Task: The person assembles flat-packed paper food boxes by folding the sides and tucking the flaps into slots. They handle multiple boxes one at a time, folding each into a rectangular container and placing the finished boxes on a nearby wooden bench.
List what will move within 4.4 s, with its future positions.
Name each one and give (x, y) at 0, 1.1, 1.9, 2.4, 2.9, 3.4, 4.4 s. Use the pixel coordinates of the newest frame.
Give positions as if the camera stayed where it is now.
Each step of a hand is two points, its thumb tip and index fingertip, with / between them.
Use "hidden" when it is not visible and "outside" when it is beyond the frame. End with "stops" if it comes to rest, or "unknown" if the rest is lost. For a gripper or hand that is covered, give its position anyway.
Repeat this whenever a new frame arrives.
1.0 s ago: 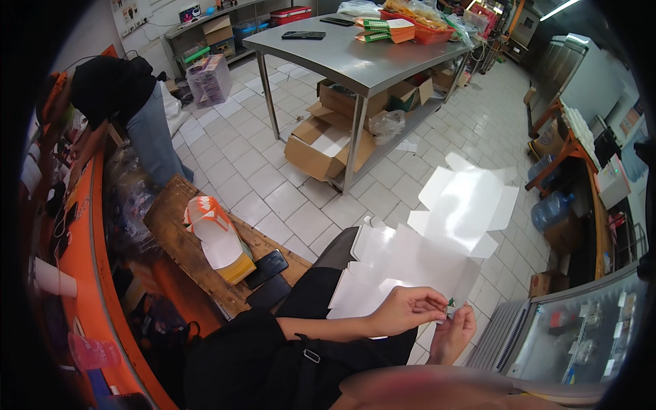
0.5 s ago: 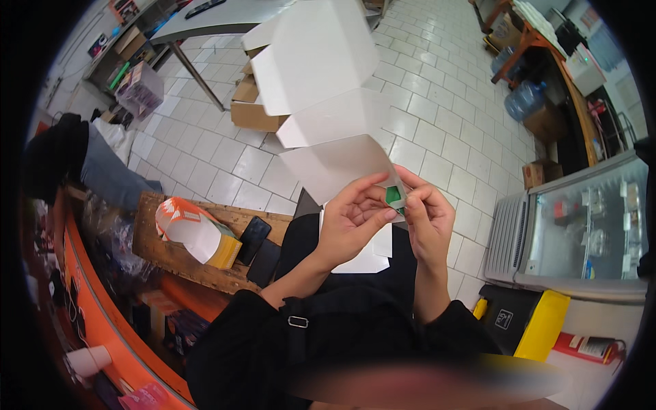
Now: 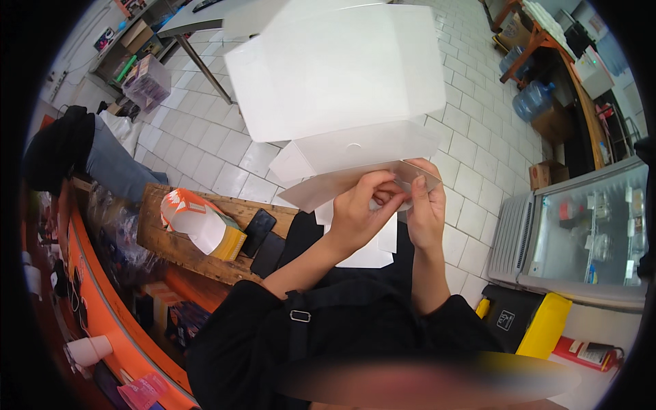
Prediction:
orange, yellow and white paper food box: (346, 138) (318, 148) (304, 169) (356, 157) (336, 191) (342, 194) (367, 160)
left hand: (398, 199)/(390, 172) (347, 160)/(343, 148) (355, 168)/(350, 158) (365, 194)/(362, 152) (330, 156)/(326, 146) (364, 168)/(361, 159) (372, 216)/(365, 211)
right hand: (405, 180)/(404, 158) (375, 151)/(369, 135) (347, 177)/(349, 146) (383, 163)/(373, 142) (384, 173)/(376, 160) (391, 160)/(374, 153) (419, 183)/(406, 176)

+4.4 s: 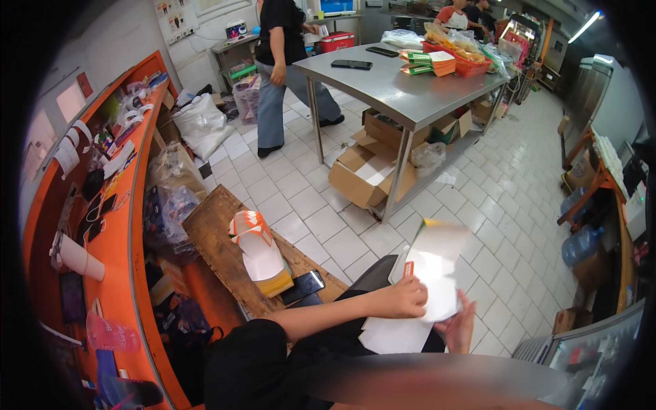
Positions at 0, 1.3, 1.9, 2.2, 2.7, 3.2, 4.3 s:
orange, yellow and white paper food box: (432, 270) (387, 285) (424, 271) (456, 277) (433, 282) (425, 277) (411, 288)
left hand: (418, 316)/(414, 309) (416, 326)/(412, 320) (442, 319)/(441, 313) (426, 315)/(433, 310) (420, 325)/(435, 315) (426, 304)/(437, 290) (421, 298)/(434, 281)
right hand: (465, 302)/(454, 293) (426, 319)/(420, 322) (432, 325)/(446, 315) (460, 316)/(493, 295) (464, 299)/(458, 289) (453, 301)/(451, 296) (437, 312)/(445, 305)

